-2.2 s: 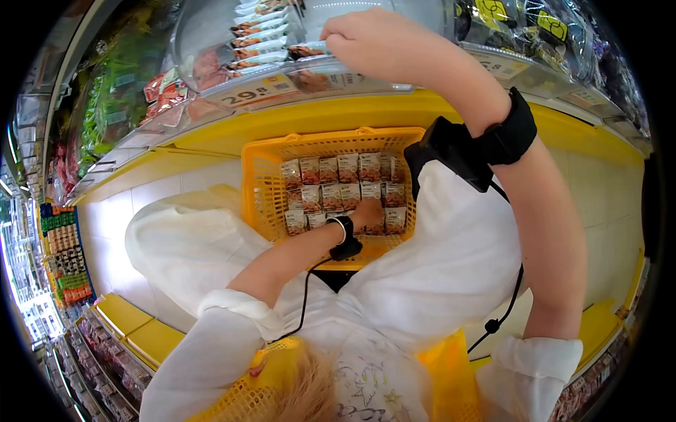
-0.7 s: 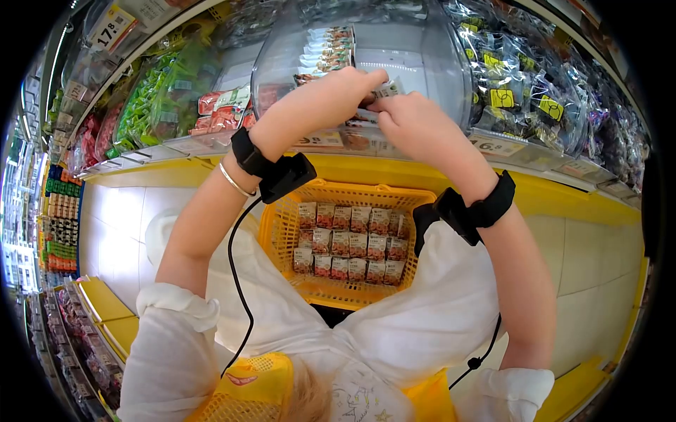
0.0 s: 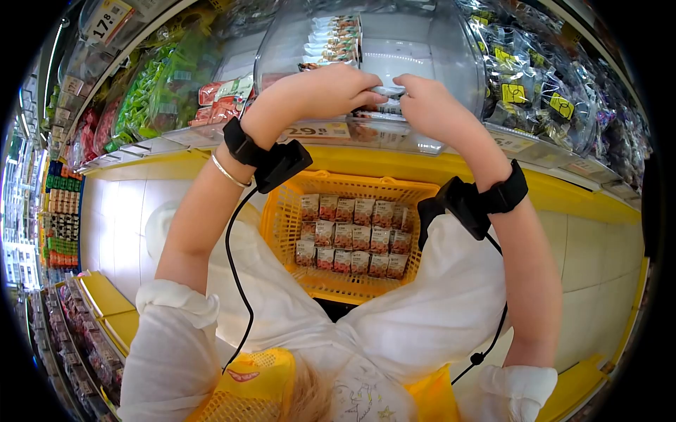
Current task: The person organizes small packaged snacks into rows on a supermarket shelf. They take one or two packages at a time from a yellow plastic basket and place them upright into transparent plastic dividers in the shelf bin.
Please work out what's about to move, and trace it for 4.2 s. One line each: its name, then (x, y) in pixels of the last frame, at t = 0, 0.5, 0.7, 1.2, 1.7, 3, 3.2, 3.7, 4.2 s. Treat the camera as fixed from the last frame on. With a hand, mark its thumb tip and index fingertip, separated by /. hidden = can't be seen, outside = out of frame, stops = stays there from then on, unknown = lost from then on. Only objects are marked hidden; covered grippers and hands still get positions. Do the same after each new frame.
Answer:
white and brown snack packet: hidden hidden hidden hidden hidden (388, 55) (390, 66) (393, 84) (383, 83)
left hand: (375, 97)/(372, 90) (375, 102)/(372, 89) (375, 101)/(371, 88) (399, 206)/(403, 205) (386, 239)/(374, 226) (378, 55)/(377, 48) (377, 70)/(381, 60) (374, 89)/(388, 80) (367, 89)/(374, 76)
right hand: (404, 94)/(399, 85) (406, 97)/(407, 91) (396, 91)/(396, 85) (386, 93)/(391, 104) (385, 102)/(388, 103) (382, 93)/(392, 101) (385, 90)/(394, 103) (408, 86)/(416, 65) (406, 90)/(392, 75)

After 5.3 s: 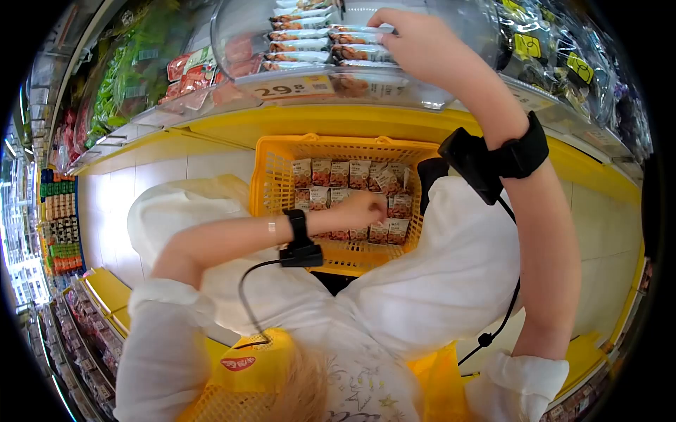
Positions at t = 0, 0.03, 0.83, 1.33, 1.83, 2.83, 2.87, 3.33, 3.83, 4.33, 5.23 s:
white and brown snack packet: hidden hidden (392, 236) outside (372, 11) (376, 19) (376, 19) (372, 19) (366, 20) (360, 21) (360, 21)
white and brown snack packet: hidden hidden hidden hidden hidden hidden hidden hidden (402, 195) (398, 173) (408, 206)
left hand: (378, 209)/(381, 213) (373, 205)/(375, 210) (381, 238)/(379, 235) outside (346, 11)/(347, 8) (365, 38)/(360, 17) (364, 37)/(358, 17) (363, 64)/(368, 14) (369, 39)/(375, 2) (405, 184)/(398, 171) (292, 139)/(301, 117)
right hand: (391, 36)/(382, 34) (391, 36)/(382, 32) (384, 33)/(377, 27) (384, 35)/(377, 26) (384, 34)/(386, 20) (385, 34)/(390, 22) (385, 33)/(389, 20) (388, 32)/(384, 18) (380, 36)/(377, 28) (390, 43)/(386, 40) (386, 30)/(388, 28)

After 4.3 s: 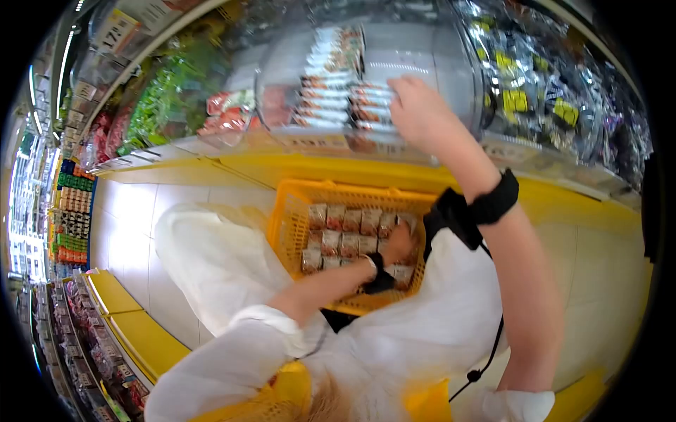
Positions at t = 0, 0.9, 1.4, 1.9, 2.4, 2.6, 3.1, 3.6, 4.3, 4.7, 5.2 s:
white and brown snack packet: (406, 223) (385, 233) (399, 66) (397, 78) (400, 82) hidden hidden hidden hidden hidden hidden
white and brown snack packet: hidden hidden hidden hidden hidden hidden hidden (369, 219) (354, 214) (401, 55) (389, 68)
left hand: (411, 233)/(405, 220) (312, 184)/(319, 170) (367, 63)/(377, 53) (388, 78)/(391, 73) (417, 98)/(390, 78) (417, 109)/(388, 77) (413, 121)/(393, 78) (411, 115)/(390, 79) (398, 82)/(380, 83) (365, 84)/(364, 85) (310, 53)/(325, 43)
right hand: (397, 106)/(394, 103) (392, 96)/(395, 94) (392, 93)/(392, 81) (400, 98)/(411, 67) (320, 240)/(314, 231) (365, 264)/(358, 259) (399, 231)/(395, 219) (360, 220)/(381, 210) (358, 225)/(331, 201) (406, 57)/(403, 40) (395, 62)/(381, 63)

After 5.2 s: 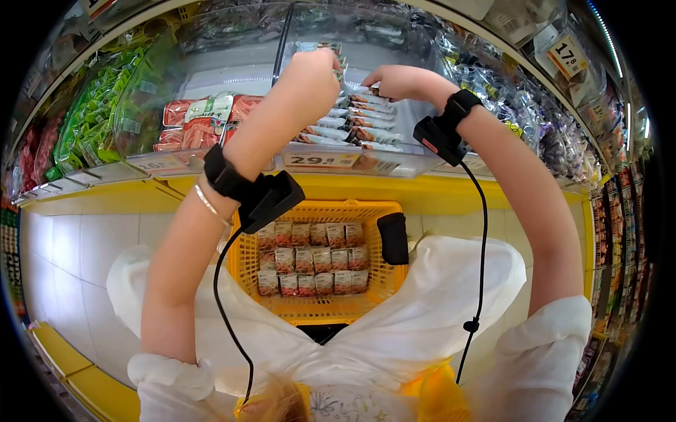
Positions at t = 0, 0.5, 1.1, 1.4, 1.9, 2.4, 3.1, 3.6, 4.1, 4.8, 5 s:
white and brown snack packet: hidden hidden (356, 233) (352, 231) (352, 232) (358, 263) (376, 68) (366, 83) (376, 87) (363, 89) (363, 89)
left hand: (325, 70)/(336, 62) (369, 106)/(369, 89) (377, 115)/(362, 94) (380, 117)/(364, 93) (379, 116)/(370, 89) (379, 116)/(370, 91) (377, 115)/(370, 90) (360, 108)/(363, 89) (356, 98)/(361, 80) (309, 233)/(306, 222) (302, 234)/(294, 220)
right hand: (381, 87)/(362, 85) (396, 96)/(389, 95) (346, 256)/(344, 258) (353, 238)/(358, 226) (349, 234)/(360, 228) (368, 259)/(371, 247) (390, 63)/(382, 57) (370, 84)/(349, 82) (382, 89)/(375, 88) (384, 111)/(377, 97) (383, 96)/(374, 92)

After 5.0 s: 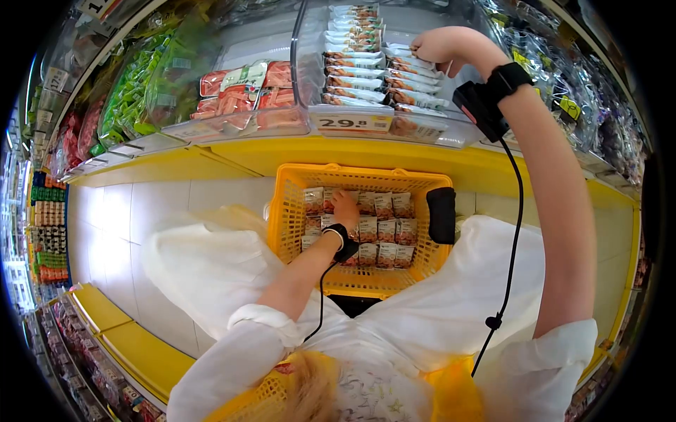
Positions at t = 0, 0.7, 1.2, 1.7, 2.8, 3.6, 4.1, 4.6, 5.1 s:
white and brown snack packet: hidden (377, 229) (423, 2) (409, 37) (422, 47) (421, 39) (421, 39) (421, 39) hidden
white and brown snack packet: hidden hidden hidden hidden hidden hidden hidden (407, 213) (527, 26)
left hand: (350, 201)/(342, 187) (367, 226)/(366, 219) (397, 7)/outside (401, 37)/(404, 33) (432, 36)/(413, 35) (478, 33)/(464, 13) (386, 211)/(371, 203) (402, 221)/(398, 213) (460, 25)/(458, 14)
right hand: (428, 59)/(419, 54) (422, 52)/(414, 47) (430, 55)/(426, 54) (427, 55)/(418, 51) (531, 96)/(527, 83) (539, 118)/(537, 117) (529, 115)/(526, 111) (529, 88)/(525, 85) (535, 79)/(524, 73)

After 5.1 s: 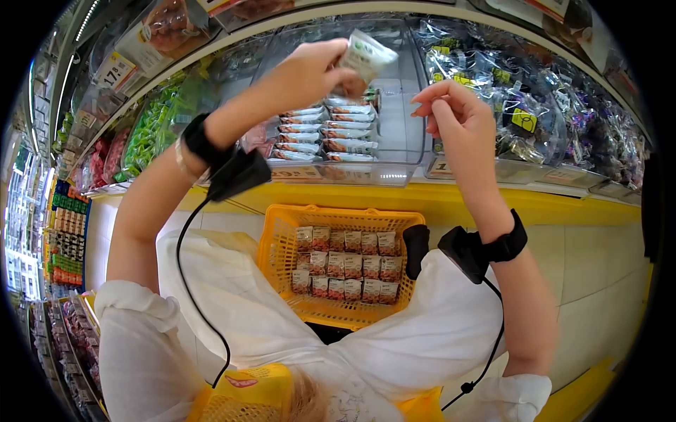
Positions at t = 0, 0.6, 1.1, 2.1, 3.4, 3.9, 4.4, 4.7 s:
white and brown snack packet: (363, 59) (358, 83) stops
white and brown snack packet: hidden hidden hidden hidden (395, 285) (354, 46) (357, 66) (361, 67)
left hand: (356, 73)/(361, 61) (361, 72)/(372, 72) (372, 74)/(367, 77) (386, 64)/(386, 54) (385, 288)/(385, 279) (344, 51)/(335, 50) (349, 58)/(346, 52) (348, 59)/(348, 54)
right hand: (437, 101)/(420, 100) (440, 105)/(426, 107) (437, 105)/(423, 109) (432, 103)/(419, 106) (441, 94)/(425, 96) (457, 94)/(441, 93) (469, 97)/(459, 97) (470, 103)/(460, 103)

